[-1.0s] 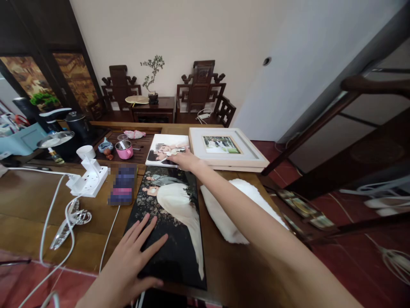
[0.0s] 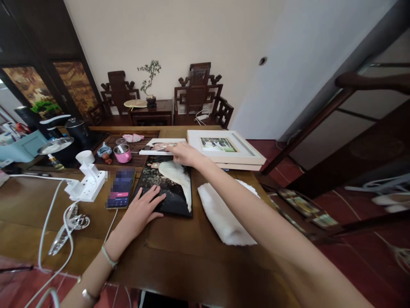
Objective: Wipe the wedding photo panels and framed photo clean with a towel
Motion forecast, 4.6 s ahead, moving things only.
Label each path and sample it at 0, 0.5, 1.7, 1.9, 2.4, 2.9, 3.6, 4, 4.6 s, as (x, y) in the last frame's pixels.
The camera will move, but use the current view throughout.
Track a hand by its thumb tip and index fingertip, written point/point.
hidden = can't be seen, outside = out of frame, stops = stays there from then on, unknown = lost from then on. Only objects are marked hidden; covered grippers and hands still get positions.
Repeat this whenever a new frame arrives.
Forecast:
black wedding photo panel: (165, 182) (172, 177) (174, 182) (175, 176) (179, 167) stops
white wedding photo panel: (163, 146) (163, 149) (165, 157) (167, 154) (167, 149) stops
framed garden wedding photo: (218, 145) (218, 145) (220, 144) (222, 145) (222, 148) (221, 147) (218, 147) (224, 146) (229, 142)
framed golden-toned wedding photo: (227, 167) (227, 167) (235, 165) (238, 167) (236, 173) (236, 171) (226, 171) stops
left hand: (160, 213)/(165, 195) (166, 193)/(167, 178) (165, 183)/(168, 166) (167, 178)/(170, 162) (169, 172)/(171, 157) (169, 172)/(170, 157) (173, 170)/(172, 156) (201, 158)/(193, 160) (195, 159)/(189, 157)
right hand: (174, 156)/(165, 151) (167, 169)/(164, 161) (203, 165)/(201, 156) (215, 168)/(203, 157) (211, 172)/(199, 160) (212, 169)/(197, 160) (251, 155)/(255, 152) unknown

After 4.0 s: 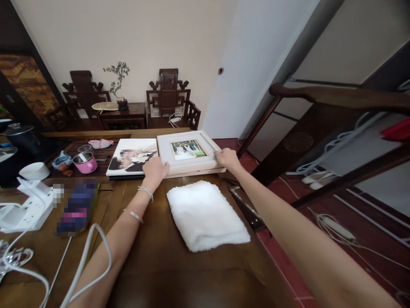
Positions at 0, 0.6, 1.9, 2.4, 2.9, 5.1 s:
framed garden wedding photo: (188, 150) (190, 146) hidden (152, 233) (160, 235) (156, 221)
white towel: (205, 214) (205, 214) (273, 215) (242, 205) (213, 209) hidden
left hand: (168, 163)/(162, 166) (159, 166)/(154, 164) unknown

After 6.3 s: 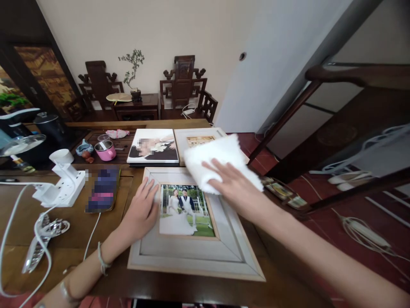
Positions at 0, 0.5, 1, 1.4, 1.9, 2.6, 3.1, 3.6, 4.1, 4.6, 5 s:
white towel: (219, 164) (216, 202) (187, 173) (224, 176) (243, 210) (251, 225) (253, 231) (220, 177) (224, 229) (210, 211) (204, 201)
left hand: (154, 202)/(160, 186) (146, 202)/(157, 186) (146, 204)/(158, 186) (145, 206)/(158, 190) (144, 206)/(161, 187) (148, 205)/(159, 187) stops
right hand: (234, 188)/(210, 188) (229, 227)/(197, 214) (192, 189)/(173, 187) (237, 193)/(211, 189) (262, 230)/(223, 224) (262, 251)/(222, 239) (258, 265)/(223, 251) (221, 197)/(198, 188) (225, 259)/(195, 242) (208, 241)/(185, 235) (204, 226)/(180, 220)

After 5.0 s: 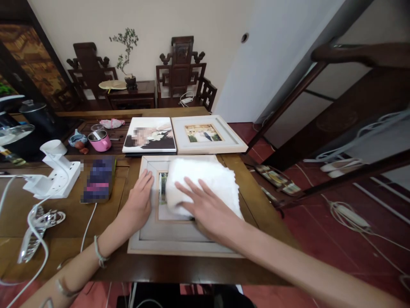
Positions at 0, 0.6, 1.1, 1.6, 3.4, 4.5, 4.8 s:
white towel: (202, 188) (194, 226) (180, 180) (178, 210) hidden (172, 157) (221, 160)
left hand: (145, 195)/(157, 177) (153, 190)/(157, 176) (153, 189)/(152, 167) (152, 184)/(155, 172) (145, 194)/(161, 181) (147, 192)/(161, 179) (146, 192)/(158, 179)
right hand: (201, 213)/(177, 207) (200, 257)/(173, 257) (159, 205)/(153, 200) (164, 250)/(154, 240) unknown

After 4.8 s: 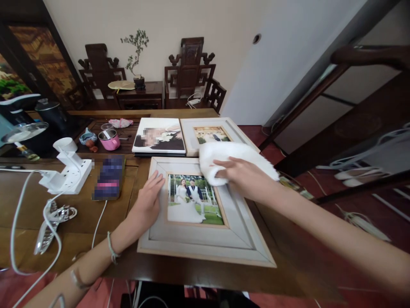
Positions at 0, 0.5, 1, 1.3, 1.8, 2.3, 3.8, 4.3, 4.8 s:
white towel: (234, 163) (274, 243) (225, 167) (249, 237) (220, 176) (210, 198) (193, 202) (177, 157) (217, 163)
left hand: (155, 192)/(168, 179) (155, 193)/(167, 177) (155, 193)/(167, 175) (156, 192)/(167, 177) (157, 190)/(166, 176) (159, 191)/(168, 177) (163, 185)/(162, 169) (166, 192)/(173, 186) (165, 192)/(173, 188)
right hand: (233, 177)/(214, 182) (286, 269)/(253, 278) (226, 188)/(202, 181) (243, 269)/(213, 260) (220, 199)/(198, 191) (202, 223)/(182, 214) (176, 232)/(168, 228) (175, 172)/(159, 170) (222, 181)/(199, 182)

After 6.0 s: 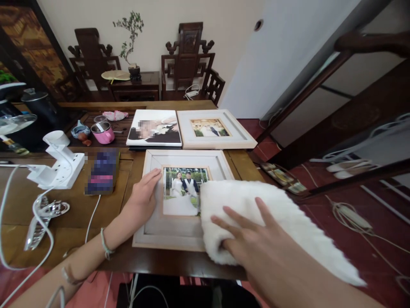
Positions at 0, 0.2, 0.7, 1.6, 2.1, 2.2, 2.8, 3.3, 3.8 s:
white towel: (256, 222) (239, 222) (275, 227) (265, 214) (175, 149) (172, 153) (246, 172) (246, 181) (244, 192)
right hand: (218, 247)/(215, 252) (204, 250)/(201, 252) (240, 252)/(229, 255) (261, 246)/(231, 242) (186, 167)/(163, 161) (178, 169)/(157, 166) (252, 192)/(222, 191) (251, 205)/(217, 199) (223, 213)/(211, 210)

